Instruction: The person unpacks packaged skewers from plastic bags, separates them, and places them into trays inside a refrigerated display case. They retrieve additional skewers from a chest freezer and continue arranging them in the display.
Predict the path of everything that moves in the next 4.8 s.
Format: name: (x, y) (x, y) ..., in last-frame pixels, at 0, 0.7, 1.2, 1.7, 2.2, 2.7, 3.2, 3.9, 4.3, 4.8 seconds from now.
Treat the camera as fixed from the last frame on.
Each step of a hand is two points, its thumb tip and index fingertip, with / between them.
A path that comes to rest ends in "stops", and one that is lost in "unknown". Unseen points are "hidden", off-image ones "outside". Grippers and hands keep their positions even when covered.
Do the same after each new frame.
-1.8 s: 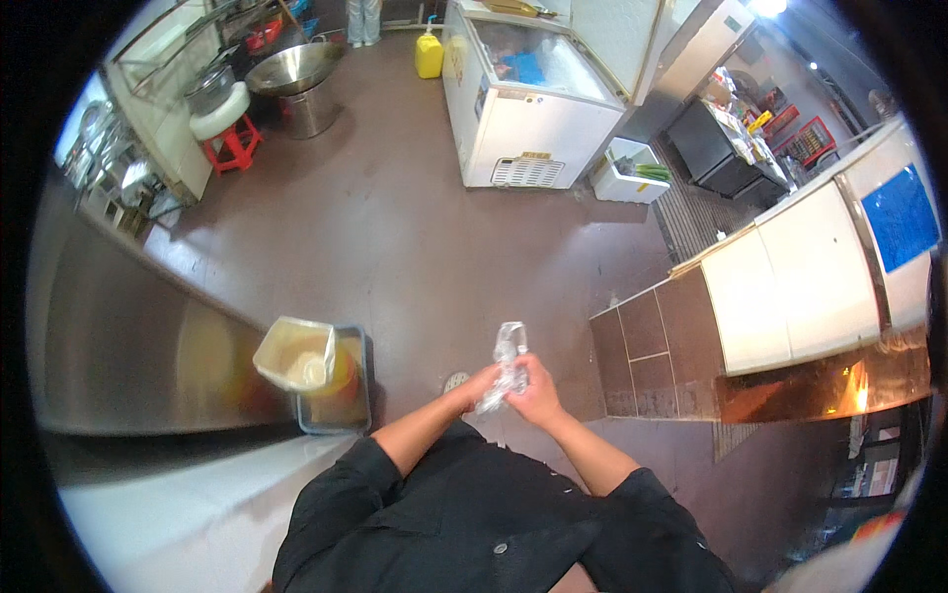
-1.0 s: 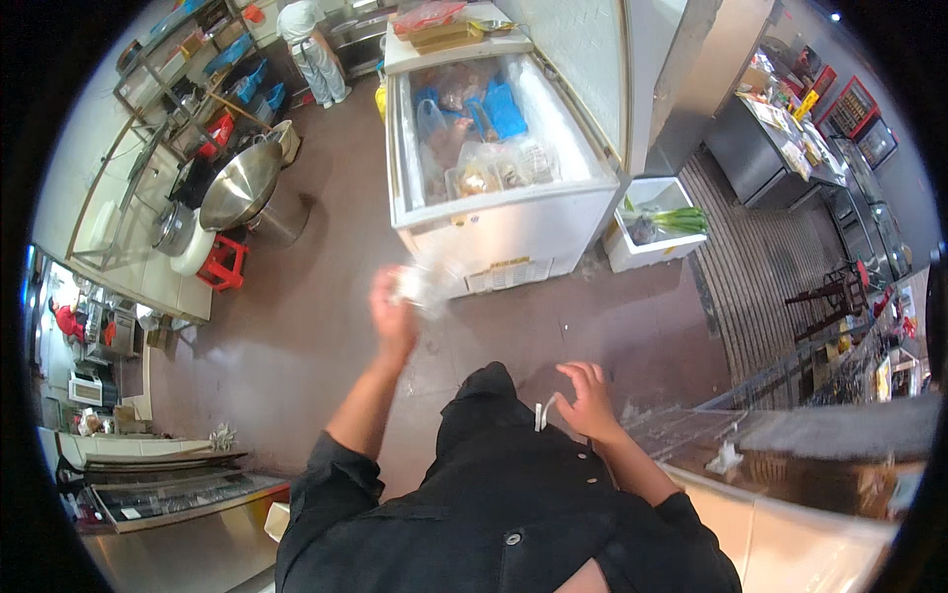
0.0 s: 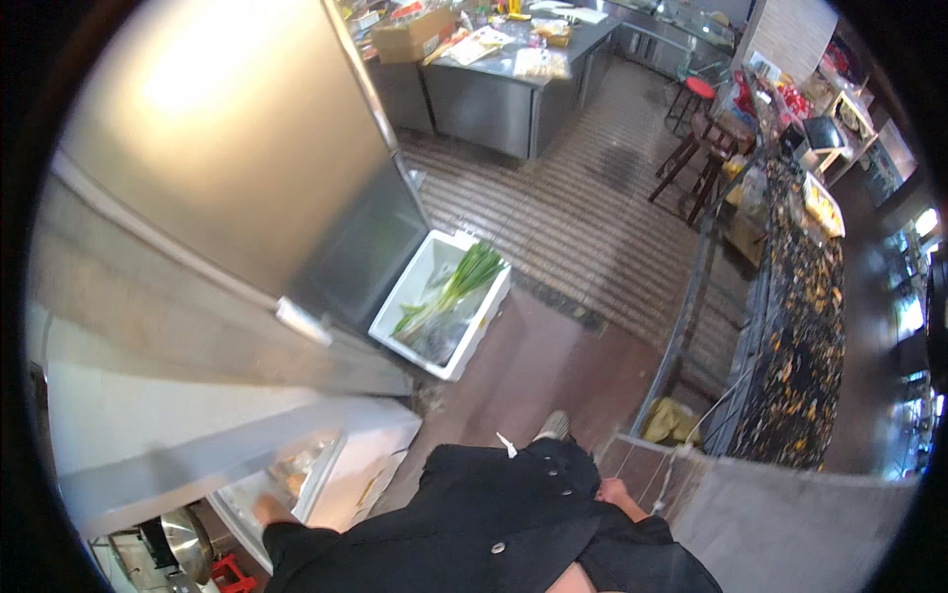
white printed skewer bag: (477, 46) (477, 46) (477, 46) (476, 45) (477, 7) (527, 16) (625, 33) (646, 34) (638, 23) (607, 9)
left hand: (243, 450)/(237, 453) (465, 244)/(465, 251) (465, 173)/(467, 177) (432, 128)/(434, 131) (420, 108)/(421, 112) (524, 40)/(529, 37) (602, 57)/(607, 56) (635, 45)/(640, 43) (623, 38)/(618, 36) (605, 27)/(598, 27)
right hand: (596, 493)/(600, 495) (631, 249)/(631, 254) (562, 109)/(562, 112) (505, 50)/(508, 56) (507, 21)/(512, 25) (548, 25)/(547, 20) (639, 45)/(649, 39) (653, 46)/(653, 43) (648, 26)/(647, 29) (615, 11)/(614, 10)

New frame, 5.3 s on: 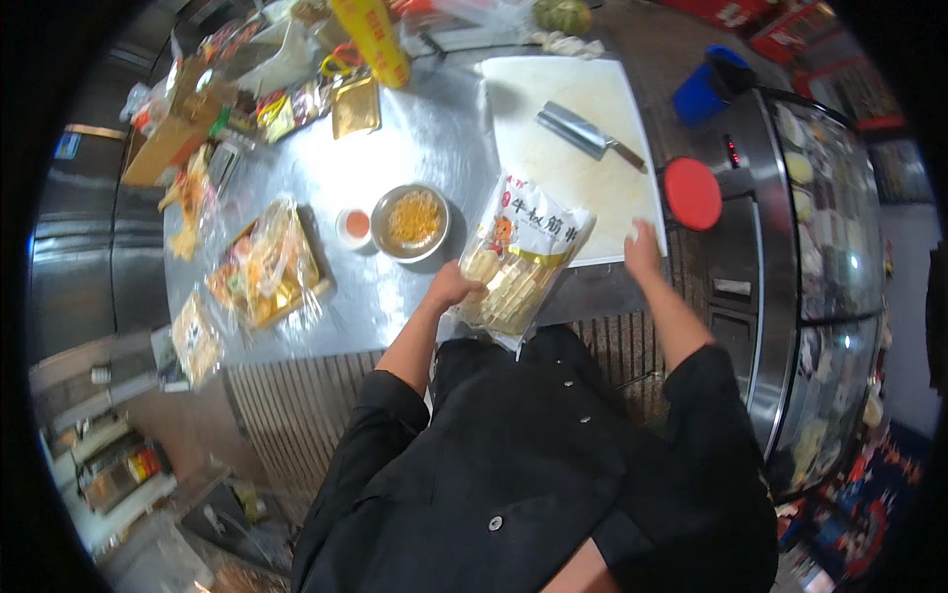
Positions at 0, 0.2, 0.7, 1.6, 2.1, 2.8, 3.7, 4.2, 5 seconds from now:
white printed skewer bag: (518, 258) (519, 256) (522, 257) (520, 263) (522, 259) (382, 397) (227, 493) (176, 496) (141, 464)
steel cleaver: (578, 130) (578, 130) (579, 165) (653, 216) (626, 191) (536, 248) hidden hidden hidden
left hand: (483, 288)/(474, 270) (488, 296)/(470, 280) (496, 296)/(470, 284) (494, 294)/(469, 285) (494, 306)/(469, 292) (400, 446)/(375, 436) (239, 497)/(246, 499) (181, 492)/(185, 491) (140, 471)/(143, 472)
right hand: (629, 238)/(634, 221) (612, 166)/(614, 139) (614, 176)/(604, 169) (683, 233)/(682, 229) (656, 213)/(642, 196) (419, 371)/(396, 352) (217, 486)/(216, 485) (158, 484)/(158, 487) (140, 459)/(141, 455)

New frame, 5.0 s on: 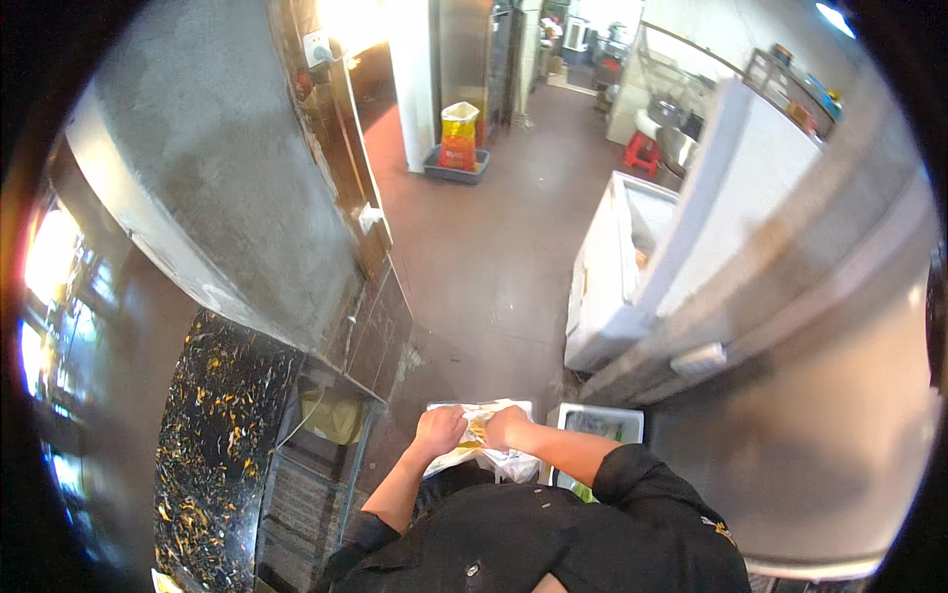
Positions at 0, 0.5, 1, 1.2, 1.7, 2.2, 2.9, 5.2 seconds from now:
white printed skewer bag: (481, 437) (479, 253) (437, 173) (417, 153) (376, 120) (345, 100) (326, 92) (382, 28)
bunch of pale beef tendon skewers: hidden hidden (441, 182) (426, 160) (381, 123) (343, 101) (335, 75) (374, 24)
left hand: (465, 421)/(458, 424) (481, 239)/(475, 245) (427, 157)/(423, 164) (409, 140)/(406, 146) (365, 113)/(363, 117) (333, 98)/(332, 102) (318, 91)/(320, 93) (383, 26)/(383, 27)
right hand: (495, 441)/(499, 438) (480, 258)/(482, 268) (430, 176)/(433, 187) (414, 158)/(418, 163) (379, 125)/(379, 128) (339, 101)/(341, 105) (351, 71)/(350, 72) (383, 27)/(384, 29)

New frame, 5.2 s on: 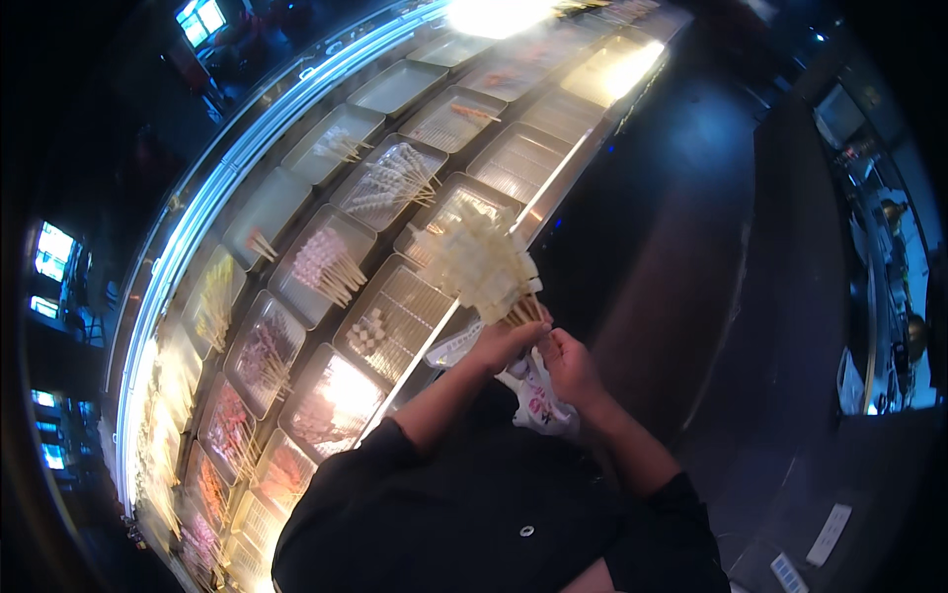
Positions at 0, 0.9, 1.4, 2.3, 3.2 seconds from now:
white printed skewer bag: (530, 391) (470, 248) (517, 255) (532, 309) (542, 548)
bunch of pale beef tendon skewers: (481, 267) (446, 121) (453, 127) (453, 127) hidden
single orange skewer: (474, 113) (474, 113) (468, 111) (469, 220) hidden
left hand: (546, 327)/(544, 316) (416, 249)/(415, 250) (460, 275)/(460, 278) (479, 361)/(484, 357) (534, 571)/(540, 567)
right hand: (540, 341)/(542, 352) (467, 134)/(477, 149) (485, 125)/(494, 124) (508, 238)/(514, 239) (454, 478)/(451, 479)

